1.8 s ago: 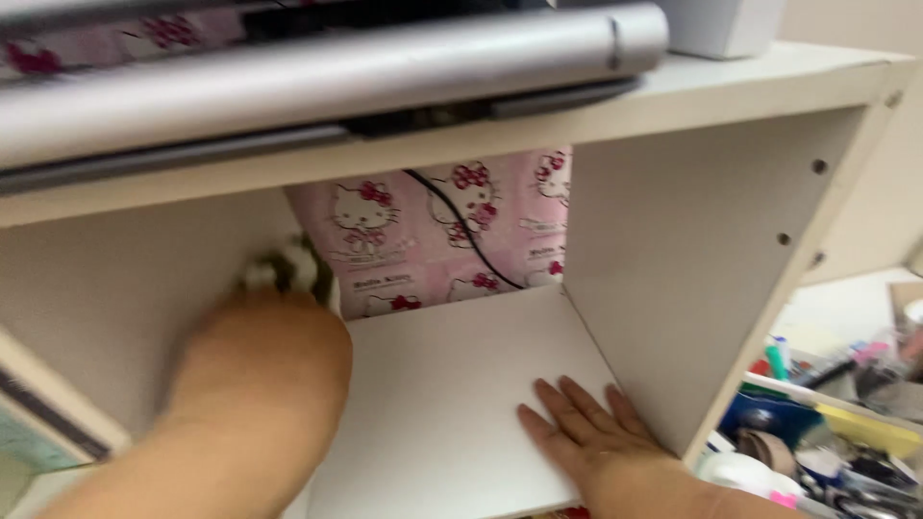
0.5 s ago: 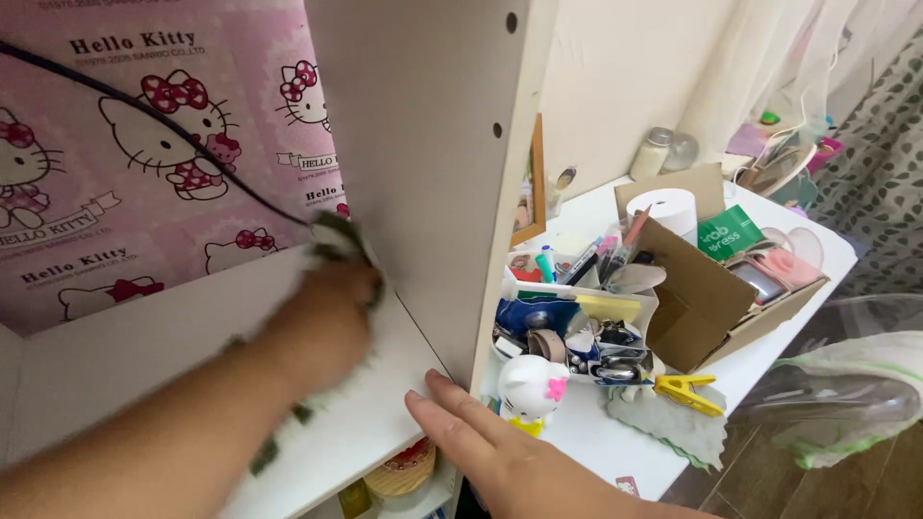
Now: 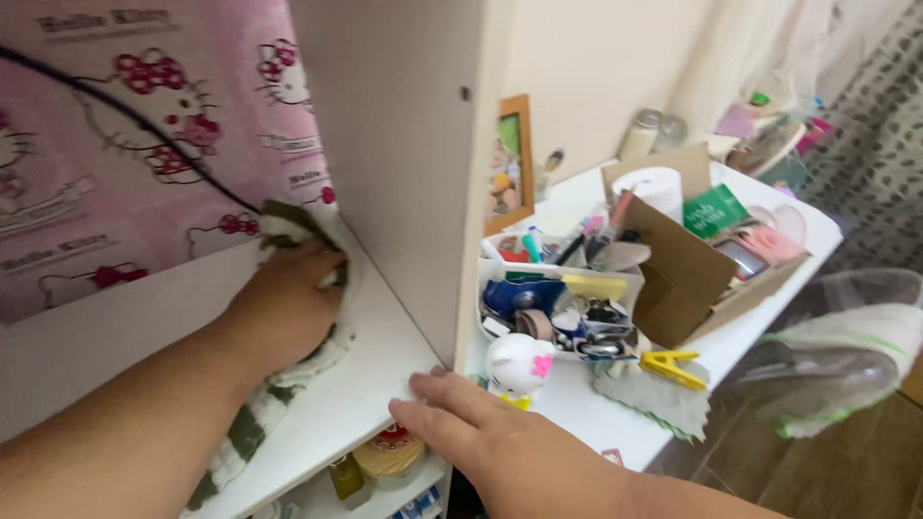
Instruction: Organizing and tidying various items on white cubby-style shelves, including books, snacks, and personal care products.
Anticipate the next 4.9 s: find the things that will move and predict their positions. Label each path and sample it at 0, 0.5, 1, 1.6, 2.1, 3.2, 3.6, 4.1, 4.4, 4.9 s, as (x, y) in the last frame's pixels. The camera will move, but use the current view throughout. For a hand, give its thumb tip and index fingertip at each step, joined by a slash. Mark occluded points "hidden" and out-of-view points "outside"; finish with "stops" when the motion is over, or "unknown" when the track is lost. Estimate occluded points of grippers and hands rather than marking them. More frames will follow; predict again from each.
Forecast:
green and white striped cloth: (296, 353) (211, 460) (280, 468) (471, 476) (498, 415) (559, 403) stops
open cardboard box of supplies: (695, 259) (695, 259) (695, 259) (695, 259) (695, 259) (683, 236) (692, 227) (716, 201) (738, 194) (789, 225)
roll of pink ribbon: (772, 238) (772, 238) (772, 238) (772, 238) (772, 238) (772, 238) (772, 238) (798, 193) (825, 183) outside
left hand: (332, 289)/(340, 254) (228, 458)/(258, 404) (372, 435)/(374, 380) (604, 494)/(614, 458) (573, 416)/(565, 414) (691, 285)/(662, 324) (693, 262)/(680, 278) (716, 239)/(695, 251) (740, 237)/(716, 246) (815, 304)/(782, 306)
right hand: (466, 486)/(404, 404) outside/(375, 396) outside/(393, 392) (615, 518)/(614, 393) (732, 399)/(704, 359) (761, 202)/(741, 207) (753, 200)/(730, 223) (773, 183)/(741, 197) (791, 172)/(755, 184) (860, 193)/(797, 204)

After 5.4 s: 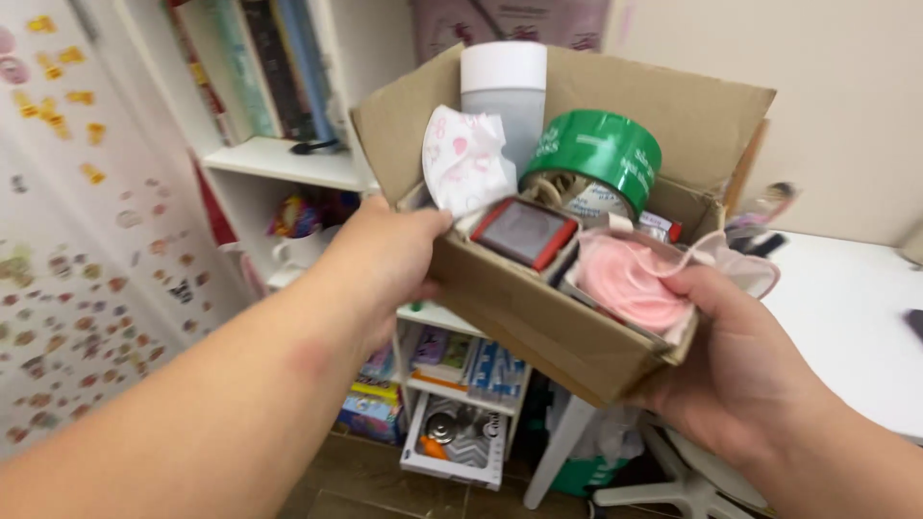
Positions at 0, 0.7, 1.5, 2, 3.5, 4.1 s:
open cardboard box of supplies: (555, 231) (471, 128) (493, 97) (501, 107) stops
roll of pink ribbon: (630, 280) (443, 150) (464, 103) (487, 68) (444, 103) (472, 106)
left hand: (449, 207)/(431, 199) (414, 126)/(426, 124) (460, 133)/(456, 96) (476, 101)/(477, 56) (498, 156)/(510, 143) (547, 226)/(557, 217)
right hand: (669, 275)/(618, 255) (470, 158)/(463, 172) (500, 126)/(497, 164) (521, 76)/(515, 92) (462, 188)/(476, 130) (572, 304)/(578, 279)

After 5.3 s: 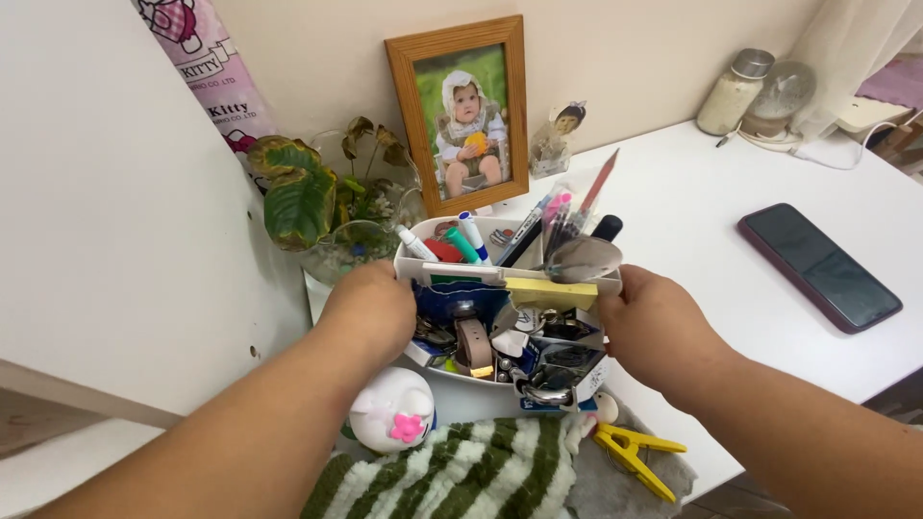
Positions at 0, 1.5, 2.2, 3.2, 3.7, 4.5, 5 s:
white stationery organizer caddy: (505, 317) outside hidden hidden hidden hidden outside
left hand: (405, 280)/(408, 287) outside unknown
right hand: (596, 286)/(596, 315) (541, 361)/(562, 364) unknown

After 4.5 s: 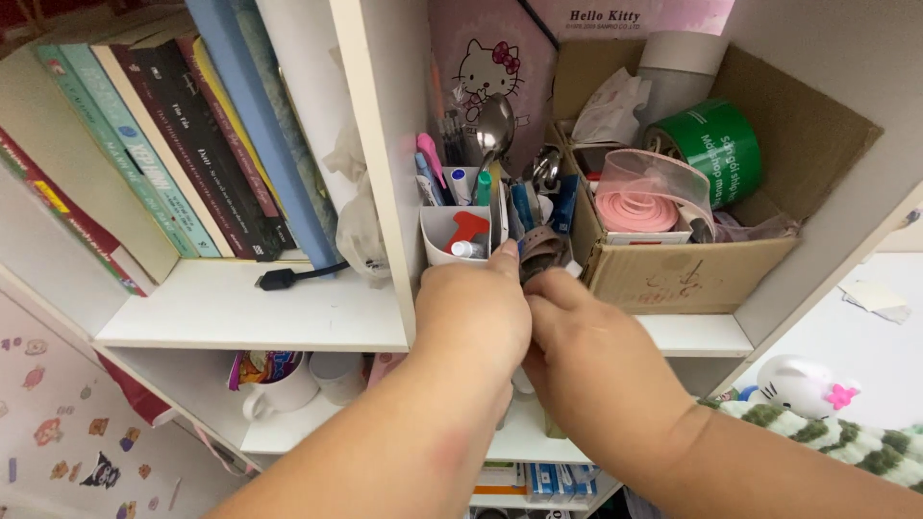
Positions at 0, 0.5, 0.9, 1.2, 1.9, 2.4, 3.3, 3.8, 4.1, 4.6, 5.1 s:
white stationery organizer caddy: (493, 231) (489, 211) (496, 216) (488, 209) (504, 211) stops
Hello Kitty figurine: (800, 389) (800, 389) (800, 389) (800, 389) (800, 389) (800, 389) outside (696, 356) (533, 298) (499, 285) (488, 283)
left hand: (506, 241)/(492, 278) (498, 220)/(460, 248) (509, 259)/(489, 270) (510, 260)/(479, 256) (747, 485)/(724, 487) (792, 487)/(769, 435) (861, 452)/(802, 378) (695, 420)/(639, 365) (537, 346)/(500, 318) (500, 329)/(474, 336) (485, 321)/(462, 327)
right hand: (527, 348)/(520, 328) (515, 350)/(498, 291) (587, 287)/(596, 289) (587, 279)/(588, 276) (803, 469)/(803, 456) (835, 428)/(859, 354) (911, 438)/outside (705, 410)/(725, 278) (526, 333)/(542, 249) (495, 317)/(504, 247) (489, 312)/(516, 248)

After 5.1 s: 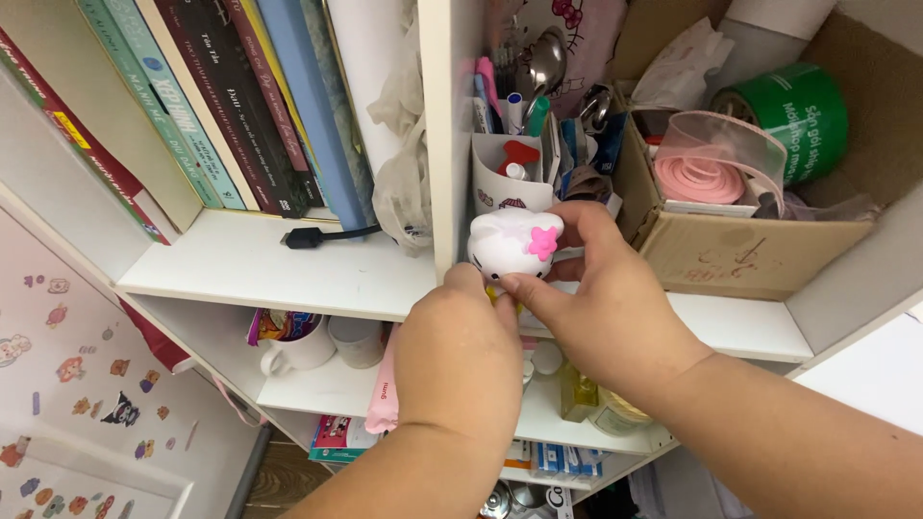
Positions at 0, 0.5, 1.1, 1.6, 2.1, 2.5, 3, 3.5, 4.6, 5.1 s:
green and white striped cloth: (745, 465) (745, 465) (745, 465) (745, 465) (745, 465) (745, 465) (745, 465) (745, 465) hidden (766, 442)
Hello Kitty figurine: (512, 255) (502, 247) (472, 254) stops
small white animal figurine: hidden hidden hidden hidden outside (839, 417) (566, 282) (555, 265) (551, 248) (549, 238)
left hand: (506, 294)/(480, 298) (502, 311)/(488, 301) (772, 505)/(745, 468) outside/(802, 490) (884, 498)/(842, 472) (890, 460)/(872, 428) (605, 320)/(578, 305) (576, 300)/(554, 302) (567, 277)/(546, 280) (611, 374)/(592, 359)
right hand: (511, 285)/(547, 219) (500, 274)/(543, 212) (860, 438)/(872, 437) outside outside (902, 449)/outside (657, 361)/(643, 319) (650, 384)/(631, 334) (655, 426)/(626, 372) (829, 477)/(837, 430)

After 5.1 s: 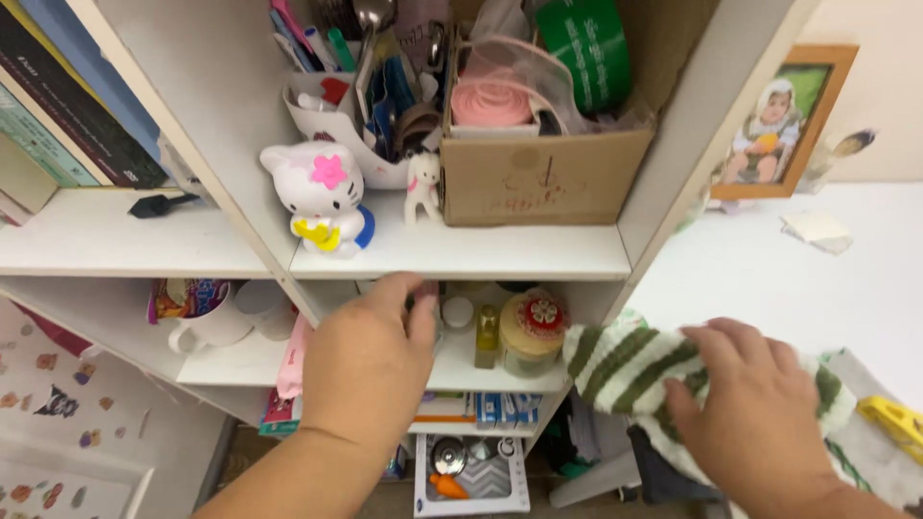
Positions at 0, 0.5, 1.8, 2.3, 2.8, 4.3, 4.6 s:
green and white striped cloth: (671, 378) (611, 408) (391, 478) (366, 397) (362, 378) (259, 332) (265, 321)
left hand: (429, 298)/(420, 289) (449, 465)/(448, 419) (339, 517)/(347, 492) (321, 433)/(326, 411) (259, 390)/(281, 377) (236, 362)/(238, 356) (247, 370)/(244, 358)
right hand: (667, 387)/(677, 342) (654, 450)/(668, 424) outside/(370, 504) unknown

